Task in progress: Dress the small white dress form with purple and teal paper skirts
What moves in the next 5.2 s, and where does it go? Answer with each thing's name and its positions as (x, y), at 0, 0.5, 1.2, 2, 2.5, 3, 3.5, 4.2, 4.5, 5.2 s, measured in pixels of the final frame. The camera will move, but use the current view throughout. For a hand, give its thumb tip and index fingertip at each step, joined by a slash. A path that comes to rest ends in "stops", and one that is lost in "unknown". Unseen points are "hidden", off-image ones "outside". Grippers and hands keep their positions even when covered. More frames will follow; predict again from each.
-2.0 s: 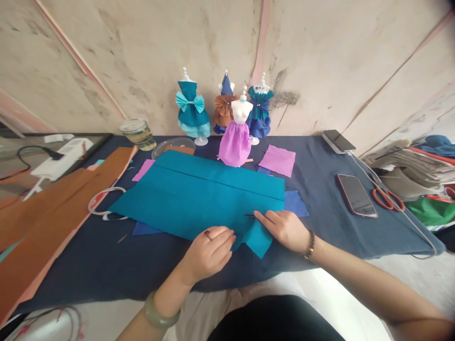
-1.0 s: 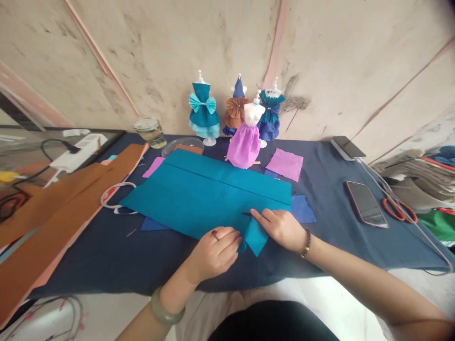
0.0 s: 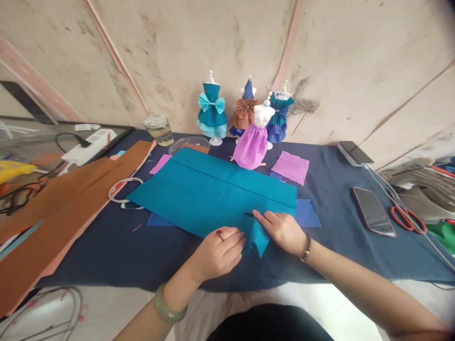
teal paper sheet: (215, 196) (214, 197) (221, 203) (221, 204) (218, 201) stops
yellow-handled thread snips: (250, 215) (248, 216) (307, 209) (260, 222) (256, 221) (249, 218) (247, 217) (242, 214) (242, 215) (236, 212)
left hand: (239, 249)/(248, 244) (239, 249)/(247, 244) (221, 240)/(232, 232) (212, 233)/(224, 232) (212, 234)/(223, 232) (215, 236)/(223, 233) stops
right hand: (265, 222)/(253, 213) (263, 222)/(252, 215) (313, 217)/(306, 203) (253, 209)/(260, 231) (248, 208)/(255, 229) (241, 206)/(249, 227) (240, 207)/(249, 225) (235, 205)/(244, 223) (235, 206)/(243, 223) (232, 205)/(237, 220)

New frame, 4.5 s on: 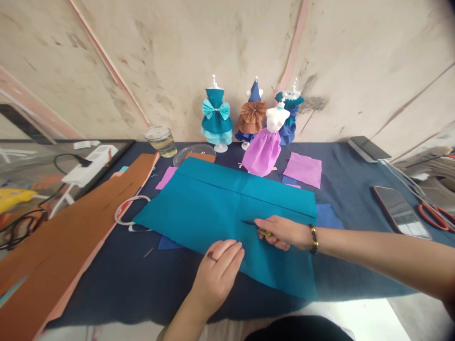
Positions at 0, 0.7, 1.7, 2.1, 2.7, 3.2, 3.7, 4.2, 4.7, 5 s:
teal paper sheet: (232, 215) (232, 216) (230, 215) (230, 216) (232, 220) (228, 220) (225, 222) stops
yellow-handled thread snips: (260, 228) (253, 225) (245, 224) (246, 223) (245, 224) (247, 226) (236, 221) (235, 220) (232, 219) (230, 220)
left hand: (235, 258)/(245, 253) (236, 258)/(244, 254) (237, 259)/(245, 253) (237, 260)/(245, 254) (205, 248)/(216, 245) stops
right hand: (252, 218)/(263, 238) (248, 217)/(256, 235) (239, 214)/(250, 229) (239, 214)/(249, 229) (236, 212)/(246, 231) (236, 214)/(243, 232) (228, 212)/(243, 225) (228, 211)/(241, 227) (222, 211)/(237, 224) (221, 210)/(234, 226)

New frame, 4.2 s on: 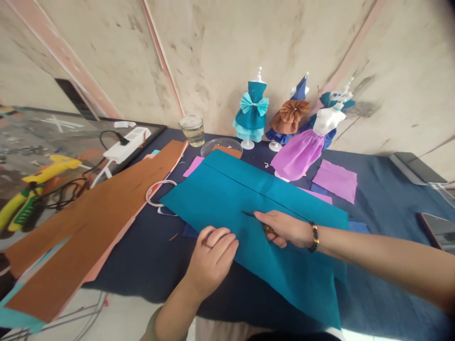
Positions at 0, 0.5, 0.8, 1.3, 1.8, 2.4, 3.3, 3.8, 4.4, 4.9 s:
teal paper sheet: (252, 223) (250, 222) (250, 223) (249, 225) (248, 223) (246, 223) (242, 223) (245, 222) (242, 221) (239, 224)
yellow-handled thread snips: (262, 223) (258, 220) (257, 221) (252, 217) (255, 222) (253, 215) (261, 203) (270, 198) (236, 207) (230, 204)
left hand: (229, 246)/(241, 244) (228, 246)/(240, 245) (229, 246)/(240, 245) (230, 247)/(241, 245) (209, 238)/(223, 230) (208, 238)/(223, 232) (205, 236)/(221, 230) (205, 238)/(224, 227) (206, 236)/(225, 230) (208, 237)/(227, 230)
right hand: (254, 211)/(269, 230) (248, 210)/(265, 226) (247, 209)/(261, 229) (245, 208)/(258, 223) (244, 208)/(256, 225) (246, 204)/(256, 222) (262, 207)/(259, 204) (269, 206)/(263, 198) (253, 212)/(238, 204) (246, 212)/(234, 203)

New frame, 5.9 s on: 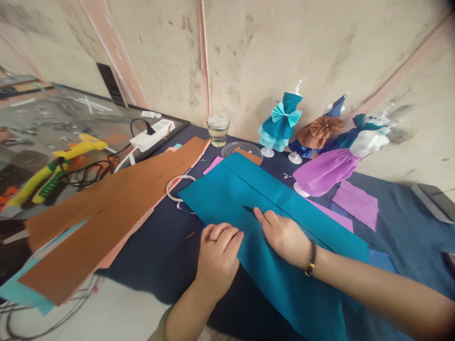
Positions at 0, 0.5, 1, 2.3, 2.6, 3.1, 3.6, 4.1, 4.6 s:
teal paper sheet: (259, 235) (257, 234) (257, 236) (253, 245) (252, 245) (253, 246) (270, 239) (263, 238) (271, 242)
yellow-handled thread snips: (250, 209) (254, 214) (245, 207) (234, 201) (233, 200) (233, 200) (322, 216) (332, 229) (351, 227)
left hand: (226, 241)/(244, 236) (223, 241)/(243, 235) (224, 237)/(239, 233) (216, 237)/(233, 232) (217, 236)/(234, 232) (218, 234)/(233, 232) (203, 234)/(219, 213) (181, 202)/(175, 191) (212, 183)/(203, 192)
right hand: (267, 221)/(255, 209) (272, 226)/(257, 213) (261, 217)/(249, 205) (248, 212)/(238, 200) (247, 210)/(237, 199) (246, 211)/(236, 201) (319, 220)/(319, 219) (330, 233)/(326, 233) (347, 228)/(339, 229)

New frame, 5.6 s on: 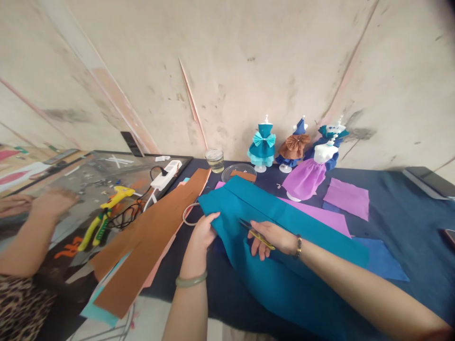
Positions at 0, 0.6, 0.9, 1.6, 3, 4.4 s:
yellow-handled thread snips: (256, 234) (257, 232) (255, 230) (248, 225) (241, 219) (235, 213)
right hand: (249, 218)/(250, 239) (252, 220)/(252, 236) (250, 218)/(250, 234) (245, 216)/(242, 230) (240, 213)/(242, 227) (234, 206)/(236, 221)

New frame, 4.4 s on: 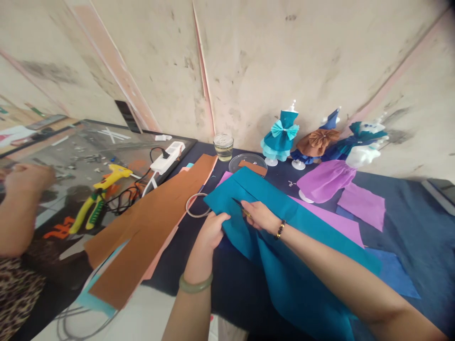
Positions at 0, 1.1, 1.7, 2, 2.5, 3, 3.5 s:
teal paper sheet: (281, 258) (274, 258) (271, 257) (270, 257) (270, 256) (269, 256) (269, 253)
yellow-handled thread snips: (244, 209) (237, 207) (232, 202) (230, 201) (225, 198) (224, 197) (221, 194)
left hand: (232, 217)/(231, 211) (226, 204)/(221, 201) (227, 206)/(224, 203) stops
right hand: (243, 202)/(245, 218) (237, 199)/(236, 215) (233, 197)/(235, 212) (234, 198)/(235, 212) (229, 194)/(230, 208) (229, 194)/(229, 208) (224, 190)/(226, 203)

